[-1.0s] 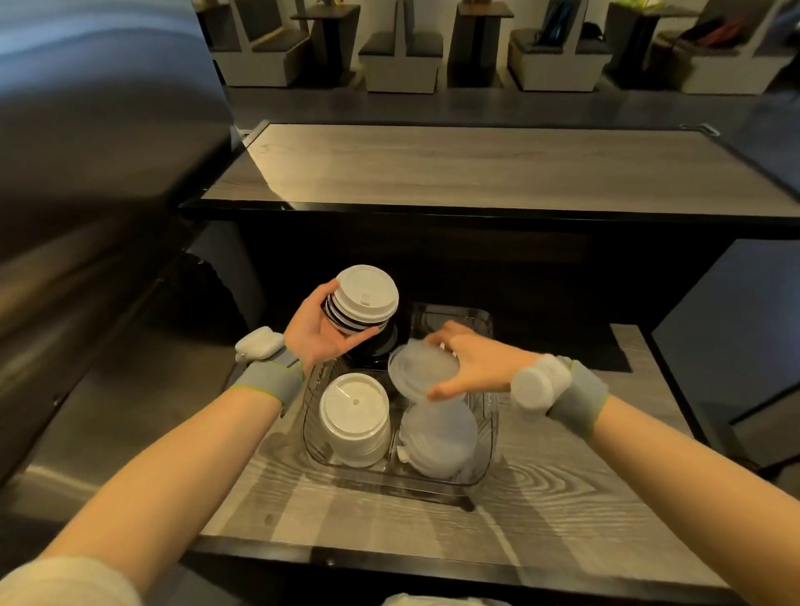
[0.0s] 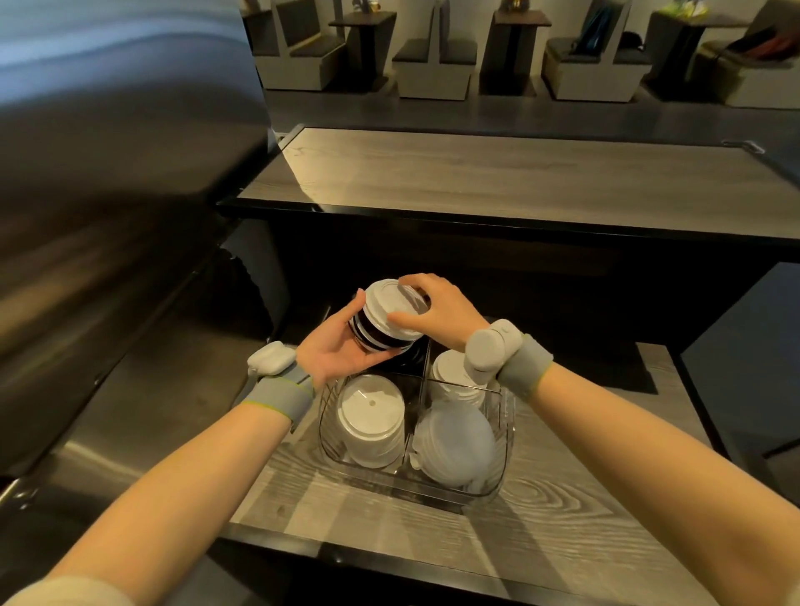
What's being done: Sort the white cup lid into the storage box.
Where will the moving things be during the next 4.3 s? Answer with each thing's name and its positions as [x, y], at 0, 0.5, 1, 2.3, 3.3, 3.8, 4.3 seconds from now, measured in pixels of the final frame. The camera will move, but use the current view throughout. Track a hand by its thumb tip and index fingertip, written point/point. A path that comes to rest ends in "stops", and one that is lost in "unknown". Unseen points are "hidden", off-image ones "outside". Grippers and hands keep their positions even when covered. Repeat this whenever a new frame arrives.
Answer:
stack of black and white lids: [381, 329] [373, 311] [371, 319] [342, 305] [397, 322] [408, 329] hidden
white cup lid: [395, 304] [451, 352] [454, 365] hidden hidden hidden hidden
black cup lid: hidden [376, 293] [378, 301] [391, 334] hidden hidden hidden
white cup lid: hidden hidden hidden [343, 284] [459, 352] [464, 369] [464, 369]
black cup lid: hidden hidden hidden hidden [398, 308] [414, 315] [404, 303]
left hand: [371, 294]/[395, 310] [361, 282]/[381, 293] [361, 288]/[383, 301] [328, 276]/[344, 282] [393, 305]/[397, 306] [392, 304]/[407, 303] [381, 298]/[389, 307]
right hand: [388, 315]/[396, 279] [446, 360]/[455, 331] [395, 307]/[406, 278] [385, 335]/[385, 305] [457, 374]/[460, 329] [424, 321]/[430, 283] [402, 305]/[414, 280]

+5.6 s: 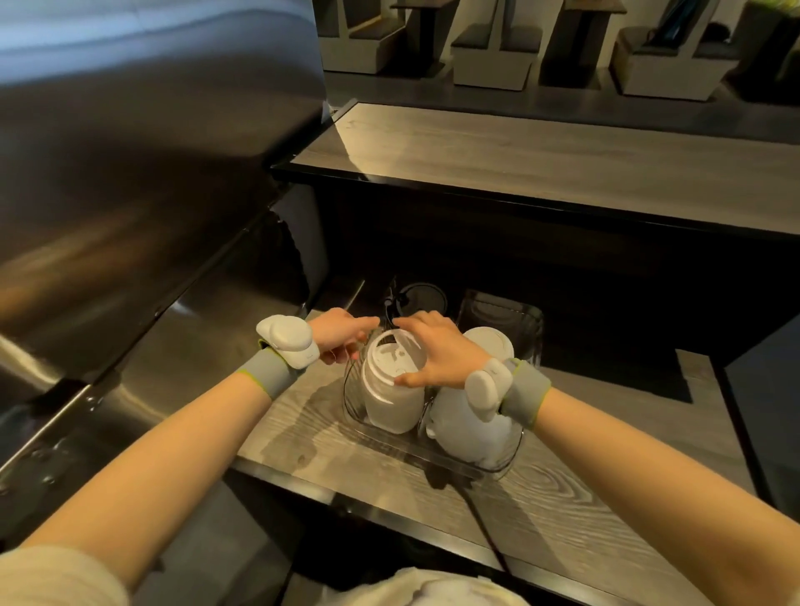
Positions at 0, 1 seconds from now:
left hand: [381, 318]/[368, 344] [395, 278]/[386, 294]
right hand: [393, 379]/[392, 317] [436, 305]/[431, 295]

